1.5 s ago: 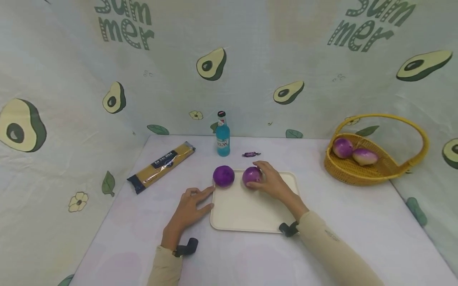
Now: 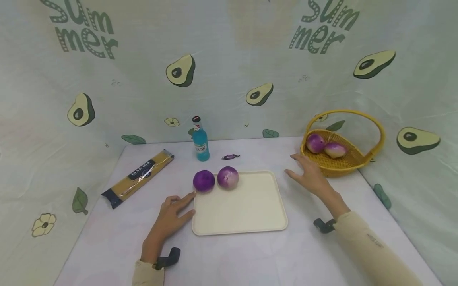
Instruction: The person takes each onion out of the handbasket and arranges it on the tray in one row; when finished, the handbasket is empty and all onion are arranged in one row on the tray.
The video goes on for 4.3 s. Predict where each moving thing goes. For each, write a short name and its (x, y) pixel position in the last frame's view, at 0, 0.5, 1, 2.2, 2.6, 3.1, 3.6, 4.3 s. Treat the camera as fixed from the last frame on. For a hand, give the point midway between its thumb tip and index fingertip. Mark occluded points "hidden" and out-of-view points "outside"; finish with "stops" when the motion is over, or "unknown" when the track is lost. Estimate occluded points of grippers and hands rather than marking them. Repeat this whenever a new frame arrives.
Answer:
right hand: (292, 165) (310, 155) (317, 149) (320, 144) (320, 144) (320, 143) (319, 143) (325, 148)

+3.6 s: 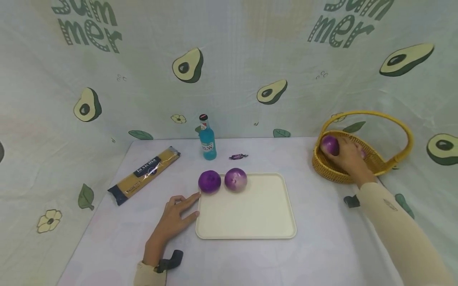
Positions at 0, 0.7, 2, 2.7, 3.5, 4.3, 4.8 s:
purple and white onion: (330, 146) (336, 151) (338, 154) (334, 158) (323, 163) (312, 168) (305, 171)
right hand: (336, 146) (343, 152) (345, 156) (341, 160) (330, 166) (318, 171) (311, 174)

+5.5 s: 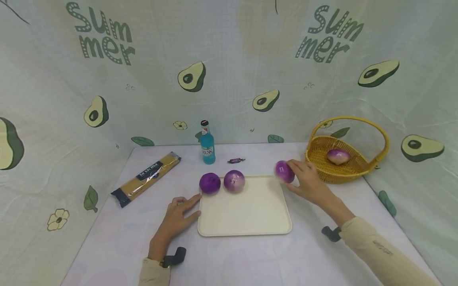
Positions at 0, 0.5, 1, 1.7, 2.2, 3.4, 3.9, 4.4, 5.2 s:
purple and white onion: (285, 172) (278, 173) (270, 174) (261, 177) (255, 178) (250, 179) stops
right hand: (290, 175) (282, 177) (274, 177) (263, 181) (257, 182) (262, 176) (286, 169) (306, 162) (325, 157)

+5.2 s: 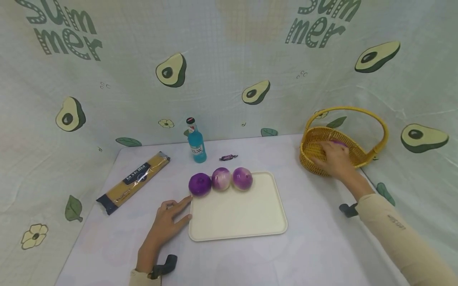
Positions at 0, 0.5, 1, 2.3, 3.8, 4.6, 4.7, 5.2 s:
right hand: (321, 151) (329, 150) (333, 147) (333, 146) (338, 149) stops

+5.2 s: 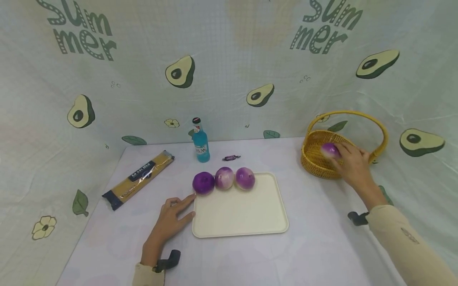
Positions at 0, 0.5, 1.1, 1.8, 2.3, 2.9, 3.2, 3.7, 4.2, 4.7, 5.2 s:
flattish purple and white onion: (331, 151) (329, 151) (325, 152) (317, 155) (313, 155) (306, 158) (303, 159) (298, 160) (291, 163) (286, 164) (281, 167)
right hand: (338, 153) (336, 153) (331, 154) (324, 158) (319, 160) (312, 161) (307, 162) (303, 164) (297, 167) (291, 169) (286, 171)

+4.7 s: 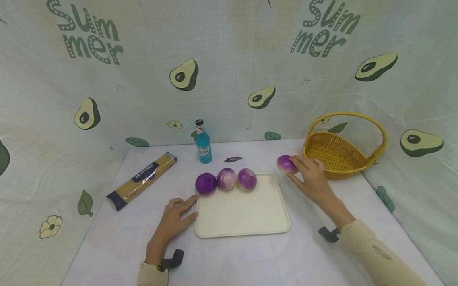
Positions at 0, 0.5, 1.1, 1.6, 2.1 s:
flattish purple and white onion: (287, 164) (282, 167) (276, 169) (272, 170) (270, 172)
right hand: (292, 169) (287, 171) (279, 173) (276, 175) (274, 176)

